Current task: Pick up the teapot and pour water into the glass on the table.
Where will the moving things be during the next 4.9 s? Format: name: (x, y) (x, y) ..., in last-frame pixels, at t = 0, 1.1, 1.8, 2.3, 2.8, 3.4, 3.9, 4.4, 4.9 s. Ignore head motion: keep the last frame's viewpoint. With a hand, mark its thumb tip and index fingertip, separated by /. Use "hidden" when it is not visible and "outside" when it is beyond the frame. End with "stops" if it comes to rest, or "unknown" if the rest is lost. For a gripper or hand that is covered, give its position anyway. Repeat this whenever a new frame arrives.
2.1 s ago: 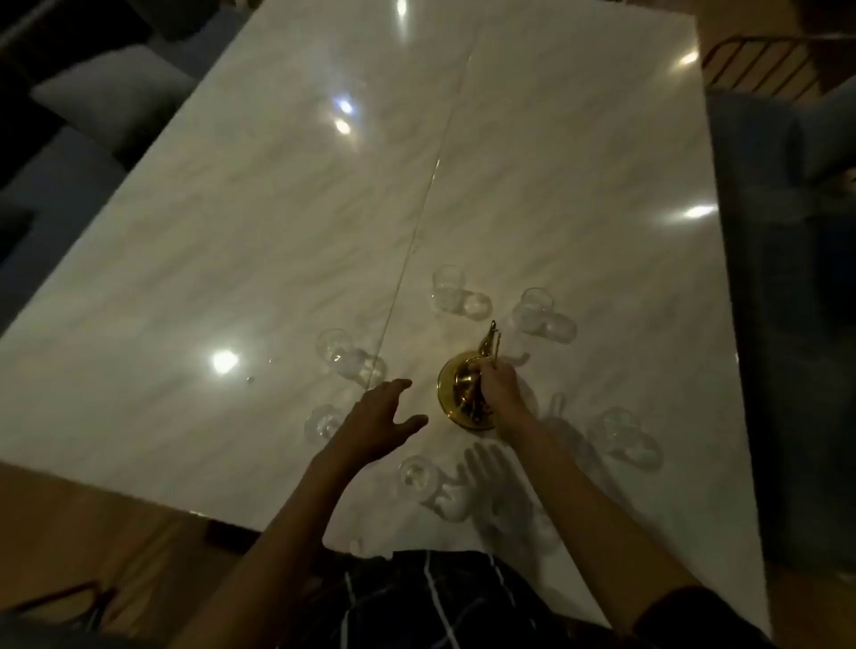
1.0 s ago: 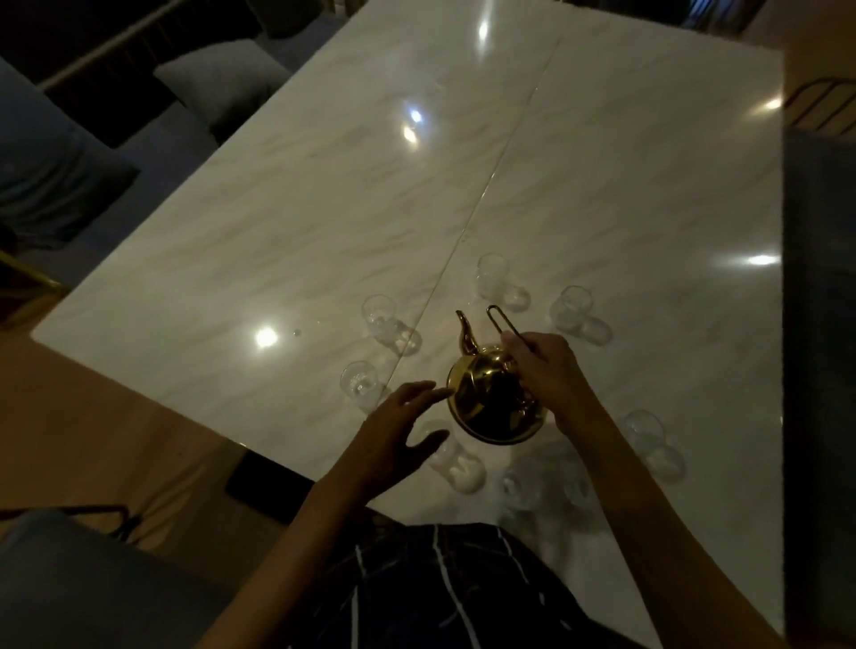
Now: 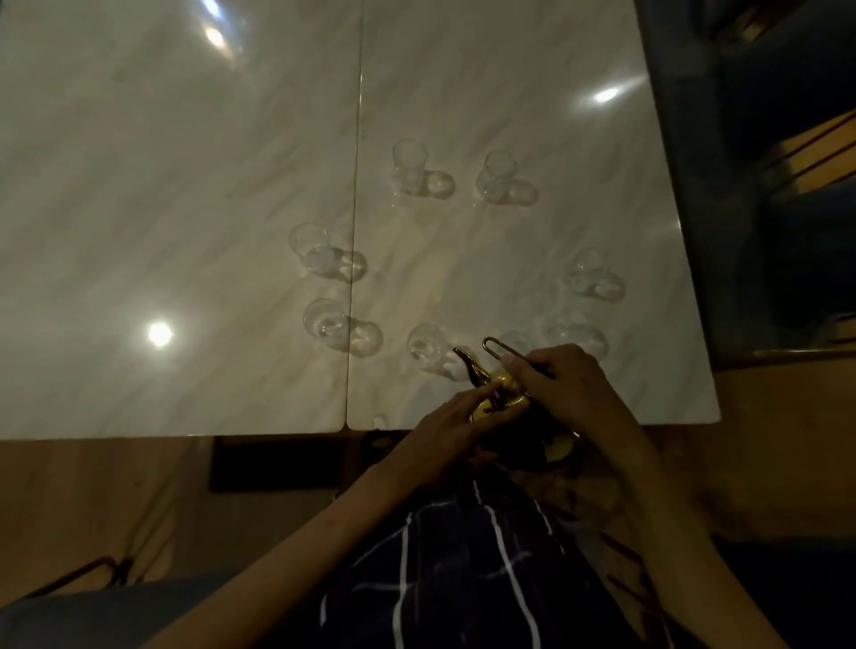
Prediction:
gold metal teapot: (526, 422) (541, 430) (544, 428) (542, 428) (542, 424) (541, 424) (542, 423) (541, 422) (536, 427)
left hand: (498, 454)/(524, 399) (506, 456)/(539, 399) (504, 452)/(542, 397) (505, 452)/(539, 398) (502, 449)/(538, 394) (502, 449)/(537, 393) (502, 446)/(536, 392) (502, 447)/(534, 392) (496, 450)/(533, 399)

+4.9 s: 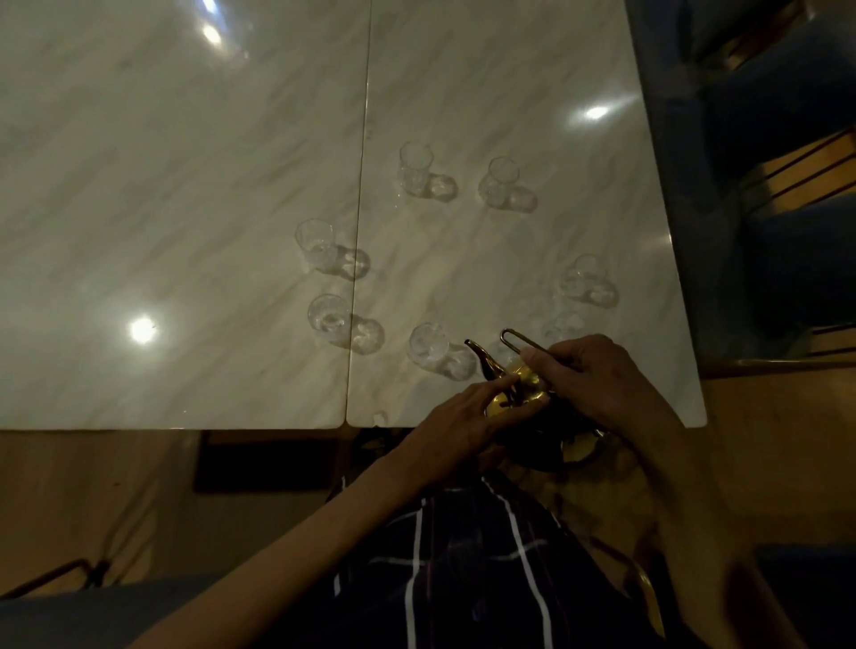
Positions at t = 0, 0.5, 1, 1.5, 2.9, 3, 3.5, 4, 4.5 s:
gold metal teapot: (546, 420) (525, 414) (520, 400) (618, 406) (670, 436) (669, 435) (664, 433) stops
left hand: (505, 444)/(543, 394) (500, 444)/(526, 390) (499, 431)/(525, 379) (572, 426)/(615, 386) (612, 445)/(664, 408) (613, 445)/(662, 409) (608, 444)/(657, 404) stops
right hand: (524, 343)/(541, 386) (508, 345)/(516, 383) (515, 341)/(516, 373) (607, 343)/(618, 381) (659, 360)/(660, 402) (657, 360)/(657, 401) (653, 358)/(652, 397) stops

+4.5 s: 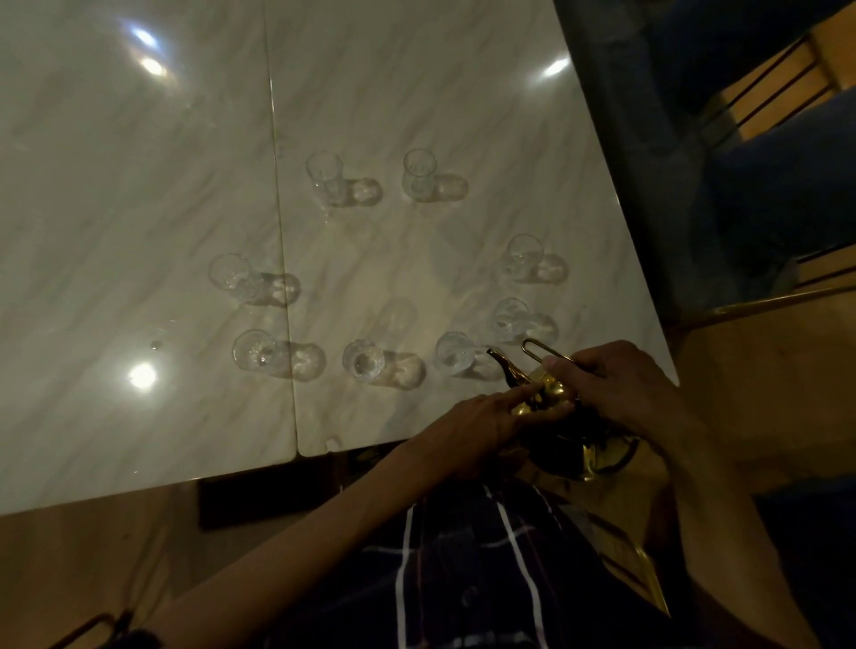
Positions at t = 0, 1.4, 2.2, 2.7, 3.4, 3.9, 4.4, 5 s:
gold metal teapot: (574, 427) (575, 426) (574, 426) (572, 424) (560, 419) (559, 398) (621, 366) (645, 353)
left hand: (528, 445)/(568, 395) (529, 447)/(568, 397) (527, 448)/(567, 395) (529, 445)/(567, 393) (519, 437)/(557, 389) (533, 425)/(565, 373) (571, 391)/(614, 338) (583, 371)/(633, 329)
right hand: (544, 351)/(558, 394) (546, 351)/(555, 392) (545, 352)/(558, 393) (541, 350)/(555, 393) (533, 350)/(550, 391) (549, 334)/(561, 374) (593, 299)/(614, 336) (607, 287)/(621, 322)

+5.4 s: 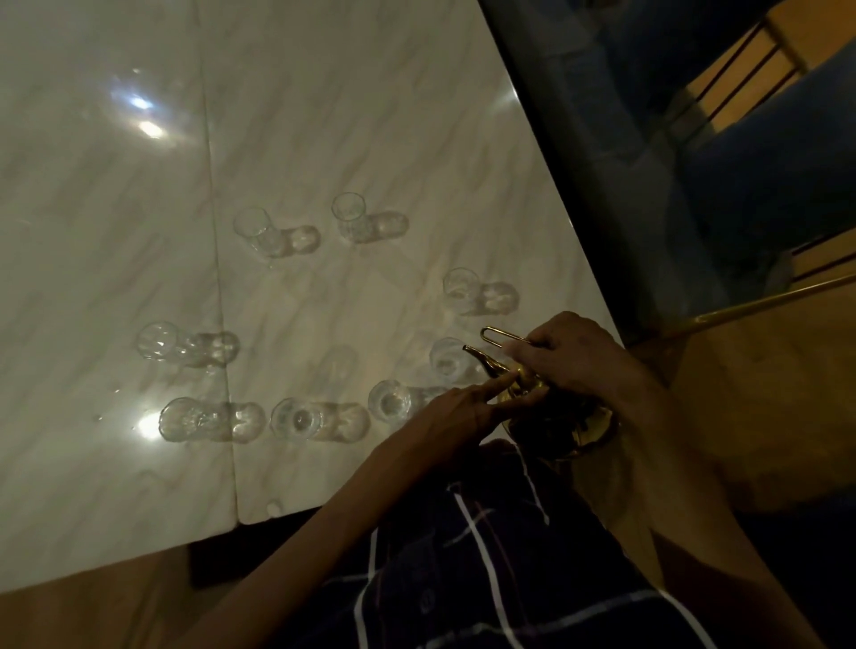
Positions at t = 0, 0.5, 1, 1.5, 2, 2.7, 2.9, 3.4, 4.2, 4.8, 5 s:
gold metal teapot: (555, 408) (568, 412) (571, 409) (567, 402) (559, 397) (565, 405) (572, 411) (576, 420) (570, 429) (569, 425) (568, 421)
left hand: (500, 433)/(542, 381) (506, 431)/(550, 386) (514, 434)/(552, 382) (513, 429)/(549, 374) (510, 429)/(540, 370) (534, 431)/(549, 377) (536, 438)/(555, 383) (527, 451)/(557, 392) (529, 463)/(547, 399) (526, 456)/(547, 394) (525, 451)/(549, 390)
right hand: (501, 339)/(527, 374) (510, 339)/(535, 377) (510, 334)/(534, 372) (505, 329)/(532, 366) (498, 325)/(523, 362) (505, 333)/(527, 370) (511, 338)/(532, 375) (515, 348)/(540, 387) (505, 357)/(534, 392) (506, 352)/(529, 387) (506, 348)/(529, 385)

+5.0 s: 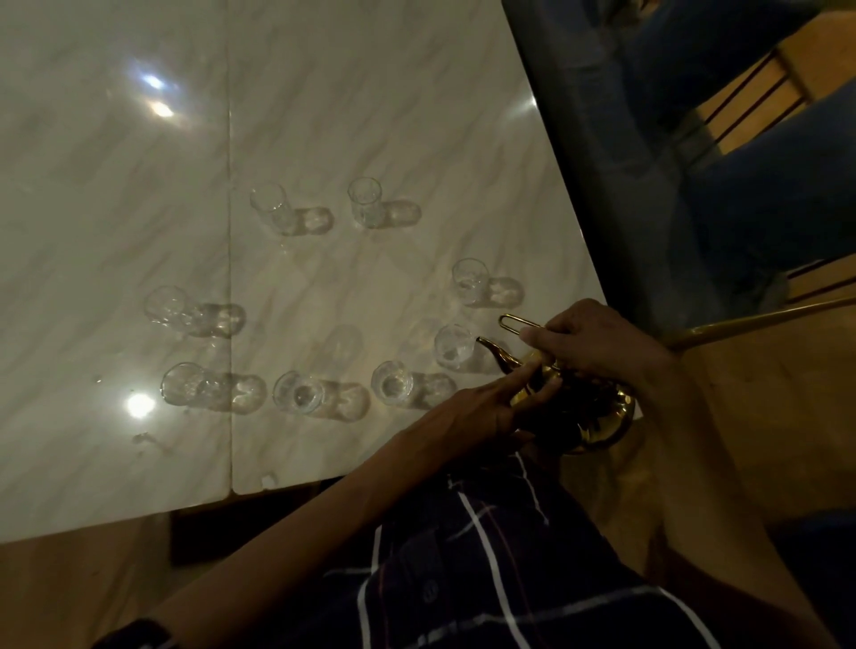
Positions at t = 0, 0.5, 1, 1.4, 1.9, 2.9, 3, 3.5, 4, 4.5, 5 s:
gold metal teapot: (572, 400) (561, 395) (548, 358) (549, 328) (554, 307) (567, 306) (568, 306) (567, 305) (573, 305) (580, 303) (578, 300)
left hand: (528, 430)/(555, 371) (523, 408)/(549, 364) (536, 361)/(534, 315) (541, 330)/(535, 290) (544, 306)/(537, 268) (555, 305)/(547, 267) (555, 306)/(547, 266) (554, 302)/(546, 262) (560, 303)/(552, 261) (566, 300)/(558, 257) (555, 294)/(558, 254)
right hand: (518, 326)/(538, 363) (517, 321)/(539, 358) (526, 280)/(534, 317) (525, 252)/(532, 285) (520, 230)/(527, 258) (529, 227)/(539, 256) (529, 226)/(539, 255) (526, 221)/(537, 251) (531, 220)/(542, 250) (535, 215)/(548, 247) (534, 212)/(547, 243)

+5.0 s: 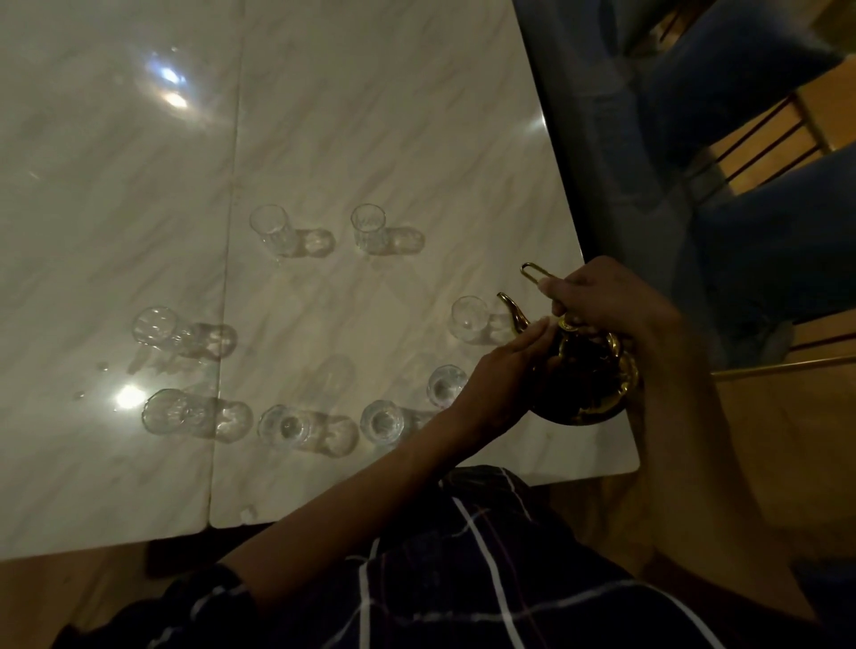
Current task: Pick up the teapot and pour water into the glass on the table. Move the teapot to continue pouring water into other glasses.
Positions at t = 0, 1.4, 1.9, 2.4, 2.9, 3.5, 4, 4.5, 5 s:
gold metal teapot: (579, 372) (576, 371) (578, 371) (576, 371) (578, 371) (579, 372) (562, 372) (516, 340) (410, 259)
left hand: (556, 360)/(562, 317) (559, 367)/(556, 319) (562, 366)/(557, 318) (560, 365)/(556, 318) (563, 366)/(559, 319) (563, 366)/(560, 318) (553, 375)/(553, 323) (503, 354)/(499, 295) (405, 258)/(401, 216)
right hand: (539, 277)/(551, 311) (531, 280)/(544, 313) (534, 278)/(547, 312) (533, 279)/(547, 313) (536, 279)/(549, 313) (537, 280)/(550, 314) (531, 287)/(540, 322) (498, 259)/(498, 292) (385, 166)/(387, 200)

